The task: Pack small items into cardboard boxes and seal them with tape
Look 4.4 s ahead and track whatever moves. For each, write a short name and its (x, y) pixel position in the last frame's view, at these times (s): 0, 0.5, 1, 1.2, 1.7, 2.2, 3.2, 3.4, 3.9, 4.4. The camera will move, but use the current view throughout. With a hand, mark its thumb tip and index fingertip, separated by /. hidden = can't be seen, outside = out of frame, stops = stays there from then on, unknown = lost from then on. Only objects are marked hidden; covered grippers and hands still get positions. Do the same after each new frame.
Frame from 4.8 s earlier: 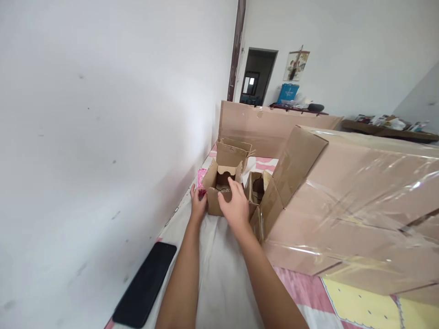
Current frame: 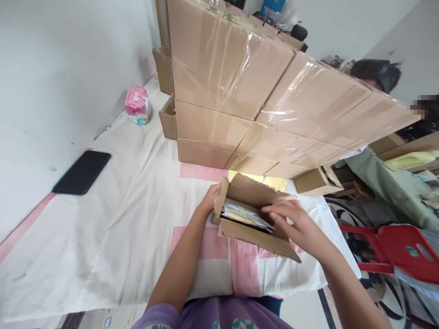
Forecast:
long cardboard box with old tape: (256, 225) (259, 227) (260, 221) (261, 220) (262, 217) (258, 215) (256, 222) stops
patterned plastic packet: (246, 216) (260, 222) (260, 222) (260, 222) (260, 222) hidden hidden hidden hidden hidden
right hand: (272, 216)/(264, 215) (292, 231)/(283, 217) (289, 219)/(284, 224) (292, 224)/(284, 219) (288, 234)/(303, 211) (280, 220)/(285, 203) (317, 234)/(312, 237) (317, 234)/(313, 235) (312, 232)/(317, 237) (320, 240)/(325, 249)

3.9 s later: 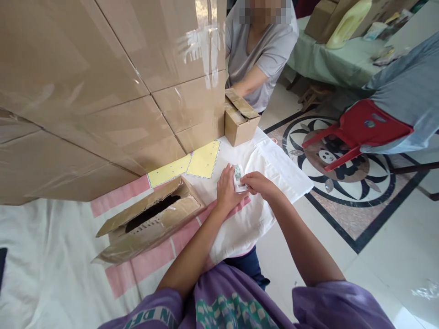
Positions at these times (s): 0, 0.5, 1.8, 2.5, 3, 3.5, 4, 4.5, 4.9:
strip of clear tape: hidden hidden hidden hidden hidden hidden (231, 223) (216, 241) (116, 286)
left hand: (247, 193)/(234, 167) (244, 190)/(237, 169) (242, 190)/(237, 172) (241, 197)/(245, 193) (241, 196)/(244, 196) (241, 196)/(245, 194) (230, 225)/(230, 223) unknown
right hand: (240, 183)/(244, 185) (244, 188)/(250, 193) (243, 194)/(244, 198) (243, 194)/(246, 199) (244, 192)/(246, 199) (245, 196)/(246, 203) (234, 228)/(230, 231) (215, 246)/(217, 247) (206, 229)/(198, 218)

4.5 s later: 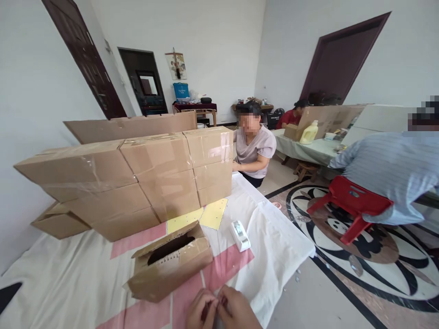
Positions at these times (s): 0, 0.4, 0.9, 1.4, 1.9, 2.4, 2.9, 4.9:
long cardboard box with old tape: (170, 262) (170, 262) (175, 258) (170, 254) (170, 255) (172, 251) (174, 251) (190, 233)
strip of clear tape: (217, 299) (146, 291) (175, 250) (181, 243) (181, 245) (177, 243) (180, 237) hidden
right hand: (216, 305)/(217, 308) (211, 266)/(206, 256) (193, 240)/(186, 229) (193, 236)/(188, 220) (196, 237)/(188, 221) (195, 235)/(188, 222) (196, 234)/(189, 221) (193, 243)/(187, 226)

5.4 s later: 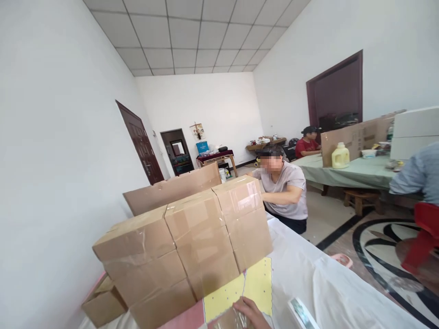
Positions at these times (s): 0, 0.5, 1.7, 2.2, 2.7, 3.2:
long cardboard box with old tape: (230, 321) outside outside outside outside outside
right hand: outside/(231, 307) outside/(232, 306) outside outside outside outside

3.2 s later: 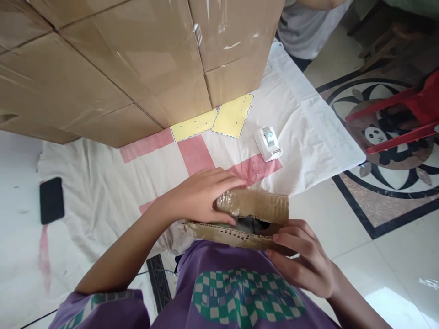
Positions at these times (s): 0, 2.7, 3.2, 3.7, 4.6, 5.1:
long cardboard box with old tape: (240, 219) hidden hidden (278, 65) stops

